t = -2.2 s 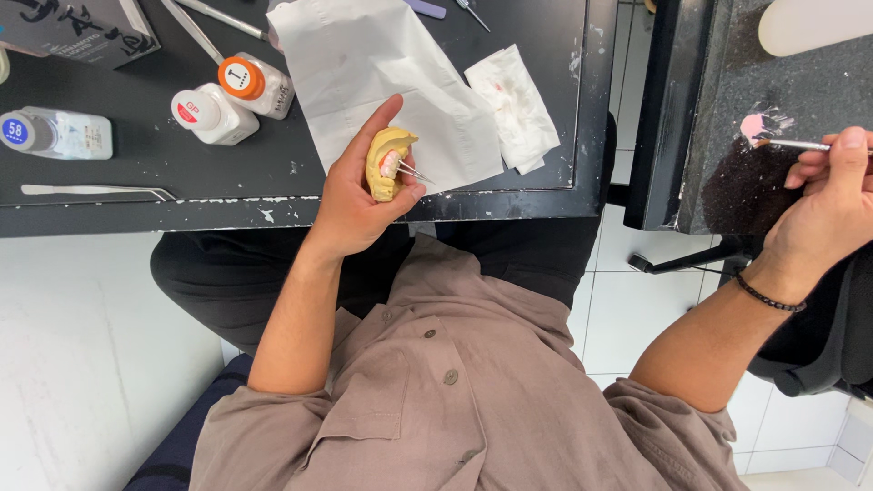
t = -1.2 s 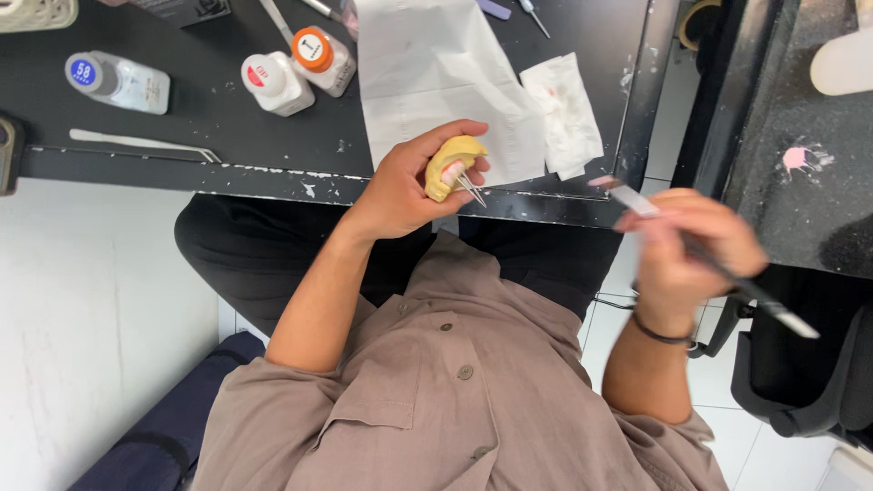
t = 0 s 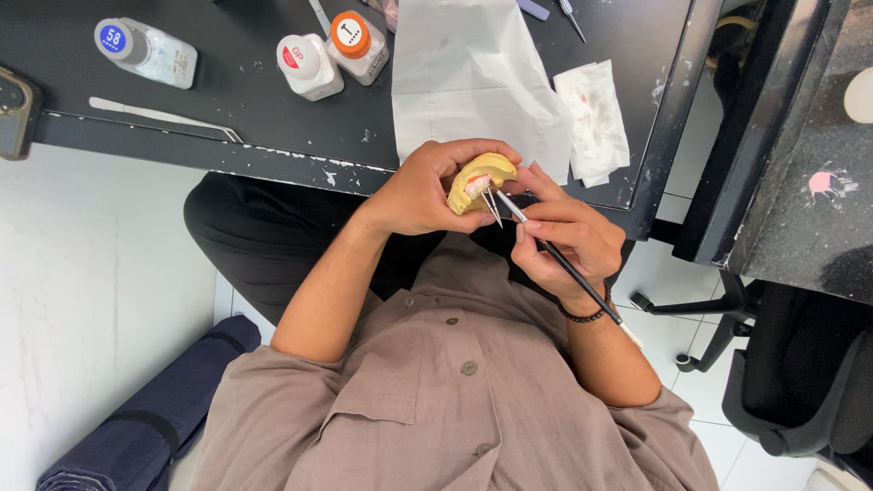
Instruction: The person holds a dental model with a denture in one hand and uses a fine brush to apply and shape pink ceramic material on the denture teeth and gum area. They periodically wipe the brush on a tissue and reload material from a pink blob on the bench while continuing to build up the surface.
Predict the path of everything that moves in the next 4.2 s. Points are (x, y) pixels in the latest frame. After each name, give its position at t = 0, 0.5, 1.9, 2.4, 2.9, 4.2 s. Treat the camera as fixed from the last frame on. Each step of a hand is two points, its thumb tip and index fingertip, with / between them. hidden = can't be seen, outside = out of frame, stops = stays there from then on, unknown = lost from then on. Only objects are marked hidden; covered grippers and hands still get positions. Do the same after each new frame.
fine black brush with white end: (563, 262) (848, 261) (567, 280) (564, 277) (564, 281) (558, 281)
left hand: (492, 221)/(518, 157) (490, 206)/(520, 140) (500, 185)/(519, 147) stops
right hand: (517, 216)/(531, 217) (817, 211)/(821, 204) (514, 211)/(532, 216) stops

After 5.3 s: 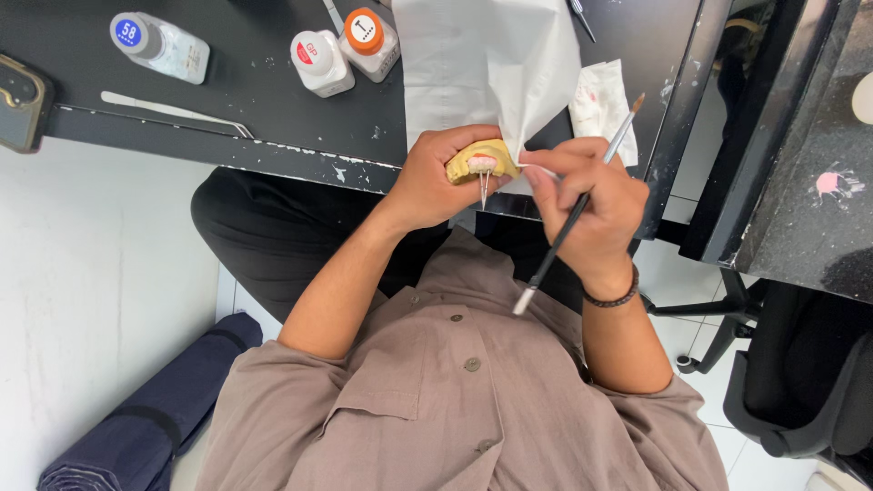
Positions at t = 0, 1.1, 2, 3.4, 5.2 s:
yellow dental model with denture: (480, 161) (473, 161) (482, 163) (483, 165) (469, 178)
fine black brush with white end: (578, 205) (545, 213) (566, 263) (564, 267) hidden
right hand: (532, 165)/(570, 196) (505, 173)/(537, 210) (518, 204)/(538, 206) (514, 202)/(535, 209) unknown

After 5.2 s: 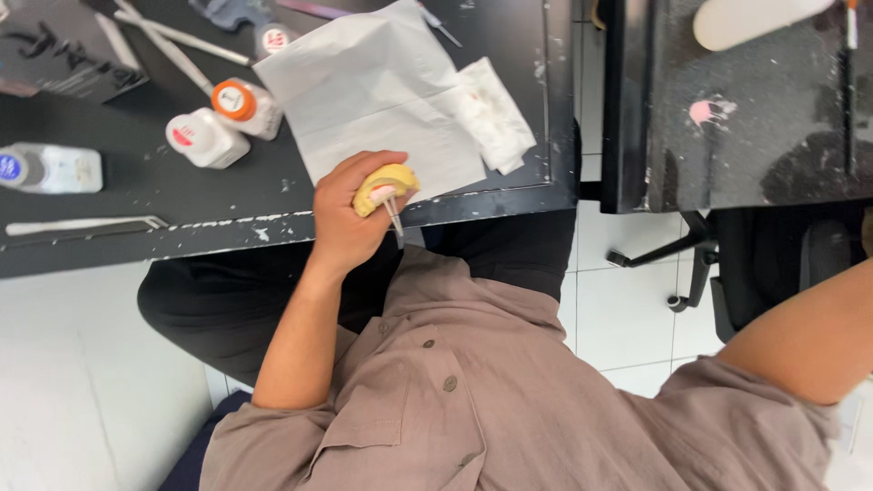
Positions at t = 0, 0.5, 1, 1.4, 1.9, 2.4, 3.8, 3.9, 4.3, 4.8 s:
yellow dental model with denture: (383, 188) (375, 184) (370, 172) (367, 161) (374, 164) (381, 166) (386, 174) stops
fine black brush with white end: hidden hidden hidden (479, 202) (584, 197) (489, 228) (484, 239) (485, 239) (480, 242) (475, 241)
left hand: (415, 190)/(404, 157) (406, 187)/(393, 155) (402, 175)/(385, 142) (399, 163)/(382, 129) (406, 170)/(393, 134) (408, 174)/(397, 133) stops

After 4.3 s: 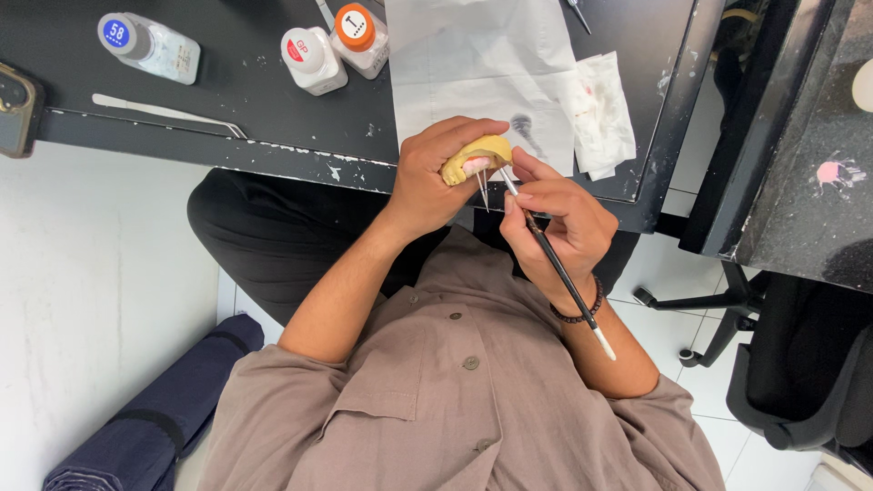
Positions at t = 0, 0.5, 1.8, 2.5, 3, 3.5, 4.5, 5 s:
fine black brush with white end: (555, 261) (550, 257) (546, 271) (544, 269) (544, 270) (545, 269) (540, 266) (537, 267)

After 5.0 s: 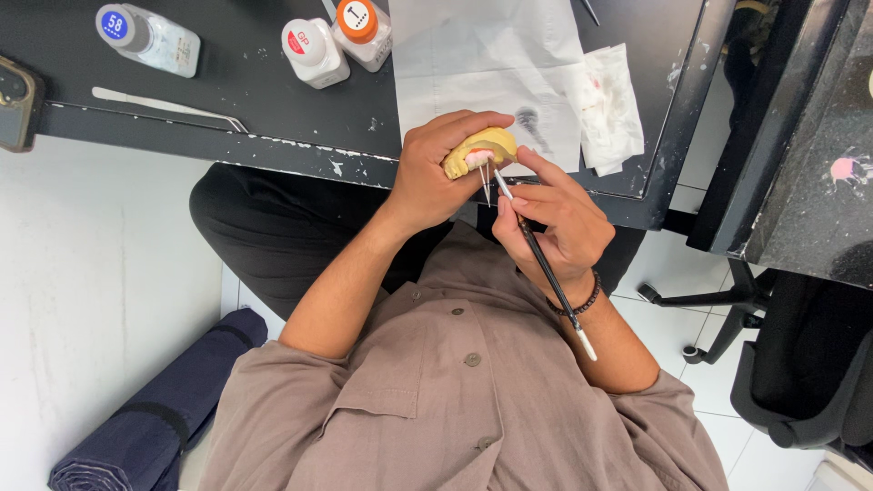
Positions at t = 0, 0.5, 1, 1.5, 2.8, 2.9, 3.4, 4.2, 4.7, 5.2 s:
fine black brush with white end: (543, 261) (547, 263) (542, 263) (550, 270) (545, 270) (549, 272) (552, 271) (557, 274) (548, 267) (549, 271)

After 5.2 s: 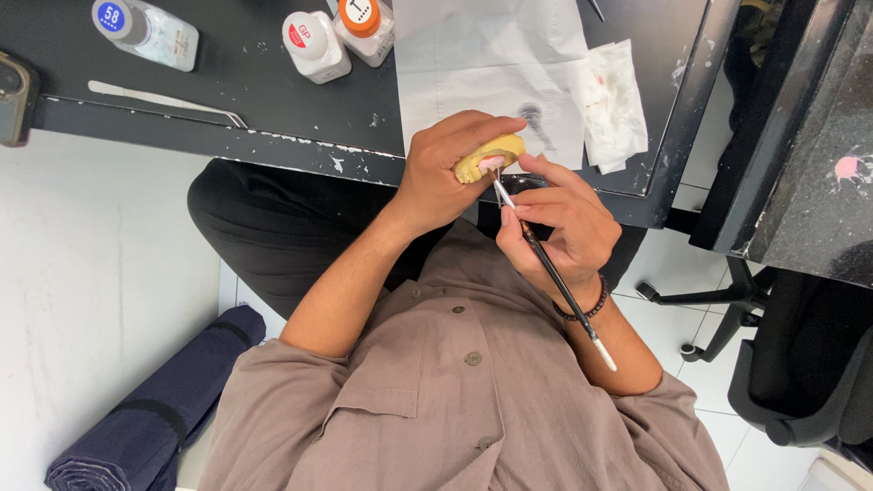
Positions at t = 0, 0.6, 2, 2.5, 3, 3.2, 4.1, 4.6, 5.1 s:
yellow dental model with denture: (490, 157) (489, 157) (492, 160) (497, 162) (498, 164) (498, 164) (489, 164) (477, 173) (477, 174)
fine black brush with white end: (551, 270) (557, 271) (542, 268) (588, 271) (558, 282) (557, 282) (657, 249) outside outside
left hand: (512, 155)/(522, 119) (512, 155)/(521, 117) (513, 157)/(524, 121) (514, 159)/(526, 120) (515, 162)/(527, 121) (515, 162)/(527, 121) (514, 169)/(521, 125) (506, 182)/(508, 137) (505, 182)/(509, 138)
right hand: (504, 203)/(524, 208) (510, 205)/(527, 208) (499, 203)/(513, 204) (530, 202)/(547, 208) (509, 208)/(525, 219) (509, 207)/(524, 217) (628, 199)/(647, 201) outside outside

